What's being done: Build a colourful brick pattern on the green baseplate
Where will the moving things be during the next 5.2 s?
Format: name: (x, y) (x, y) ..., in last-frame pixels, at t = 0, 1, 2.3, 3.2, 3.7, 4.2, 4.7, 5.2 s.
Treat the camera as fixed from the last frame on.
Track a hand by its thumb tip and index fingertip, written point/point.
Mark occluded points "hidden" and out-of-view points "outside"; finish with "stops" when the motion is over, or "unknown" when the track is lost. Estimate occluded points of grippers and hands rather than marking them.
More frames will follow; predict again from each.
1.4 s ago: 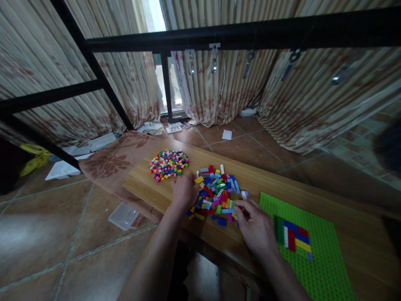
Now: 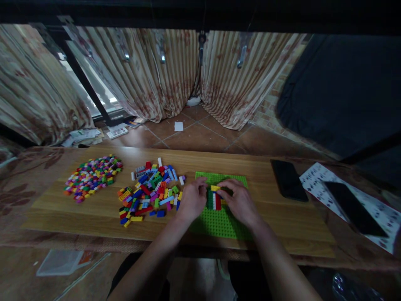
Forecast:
lime green brick: hidden hidden hidden hidden hidden (175, 183) (231, 185) (221, 189)
left hand: (203, 187)/(209, 179) (209, 187)/(209, 181) (209, 189)/(209, 181) (213, 211)/(220, 206) (187, 215)/(196, 215) (165, 206)/(175, 199) (196, 193)/(198, 186) (209, 191)/(213, 184)
right hand: (219, 190)/(217, 188) (216, 191)/(213, 191) (233, 180)/(228, 180) (200, 189)/(199, 185) unknown

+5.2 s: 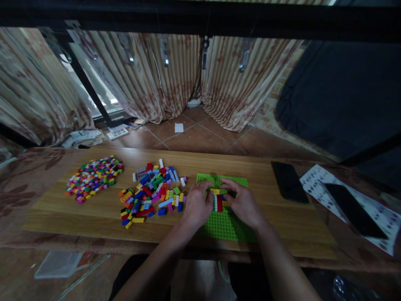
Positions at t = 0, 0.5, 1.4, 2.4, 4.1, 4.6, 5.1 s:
left hand: (210, 192)/(214, 185) (211, 190)/(216, 185) (211, 192)/(217, 187) (214, 194)/(222, 190) (217, 196)/(224, 195) (215, 199)/(222, 200) (168, 178)/(174, 174)
right hand: (225, 194)/(219, 179) (228, 190)/(224, 177) (227, 191)/(222, 187) (225, 192)/(219, 191) unknown

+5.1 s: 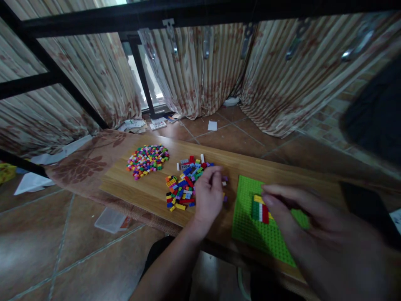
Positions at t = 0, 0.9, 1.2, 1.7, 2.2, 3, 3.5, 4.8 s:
small purple brick: hidden (227, 189) (230, 191) (228, 191) (237, 185) (273, 186) (240, 190) (222, 199)
left hand: (219, 173)/(224, 170) (227, 184)/(230, 193) (230, 186)/(233, 194) (230, 183)/(230, 194) (218, 179)/(221, 179) (212, 181)/(216, 179) (232, 184)/(238, 186) (146, 160)/(150, 160)
right hand: (276, 250)/(272, 233) (228, 191)/(225, 188) (231, 195)/(227, 190) (227, 197)/(226, 193) (234, 188)/(235, 185) (271, 186)/(270, 182) (240, 192)/(238, 184) (175, 202)/(174, 187)

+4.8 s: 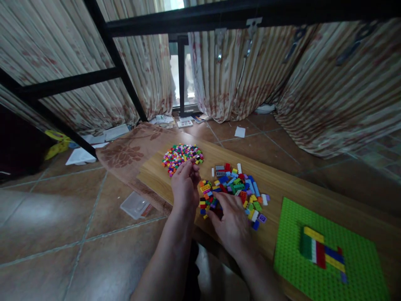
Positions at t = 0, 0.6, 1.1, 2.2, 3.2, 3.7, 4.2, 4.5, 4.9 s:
small orange brick: hidden hidden hidden hidden hidden (248, 197) (250, 193) (256, 198) (256, 201)
small yellow brick: hidden hidden hidden hidden hidden (253, 198) (255, 194) (261, 198) (260, 201)
left hand: (194, 160)/(195, 160) (201, 164)/(201, 162) (190, 163)/(190, 161) (202, 184)/(203, 184) (214, 179)/(217, 181) (252, 203)/(257, 199) (257, 200)/(256, 195) (261, 204)/(261, 199) (263, 206)/(259, 202)
right hand: (210, 208)/(211, 192) (214, 212)/(211, 199) (200, 235)/(185, 223) (222, 216)/(217, 206) (231, 211)/(222, 204) (258, 199)/(252, 195) (274, 198)/(267, 199) (275, 201)/(268, 197) (261, 202)/(256, 197)

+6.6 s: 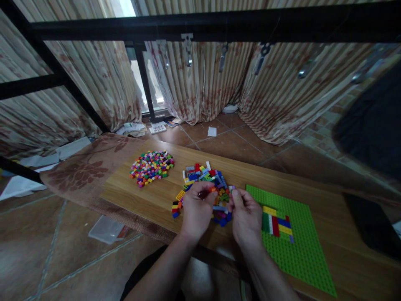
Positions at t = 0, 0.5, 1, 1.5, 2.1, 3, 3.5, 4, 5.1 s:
small orange brick: (213, 190) (203, 184) hidden hidden hidden hidden hidden hidden hidden
dark green brick: hidden hidden hidden hidden (213, 183) (224, 193) (221, 195) (231, 210) (293, 218)
left hand: (216, 192)/(215, 188) (206, 185)/(205, 182) (197, 186)/(201, 183) (184, 202)/(178, 201) (190, 205)/(190, 198) (187, 212)/(183, 208) (201, 190)/(200, 193) (232, 209)/(232, 207) (265, 208)/(267, 200)
right hand: (233, 190)/(231, 196) (231, 189)/(227, 181) (226, 193)/(222, 185) (217, 187)/(213, 178) (218, 182)/(215, 181) (229, 200)/(223, 194) (224, 200)/(223, 192) (229, 219)/(226, 202) (293, 225)/(288, 214)

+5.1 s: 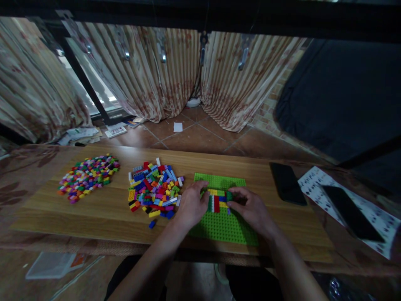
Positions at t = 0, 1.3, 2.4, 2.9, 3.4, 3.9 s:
left hand: (207, 193)/(210, 185) (207, 195)/(210, 187) (202, 196)/(207, 188) (200, 197)/(207, 189) (191, 194)/(199, 189) (156, 180)/(164, 178)
right hand: (229, 202)/(228, 193) (226, 202)/(224, 192) (250, 192)/(246, 189) (246, 186)/(244, 186) (220, 192)/(220, 190) (184, 194)/(184, 193)

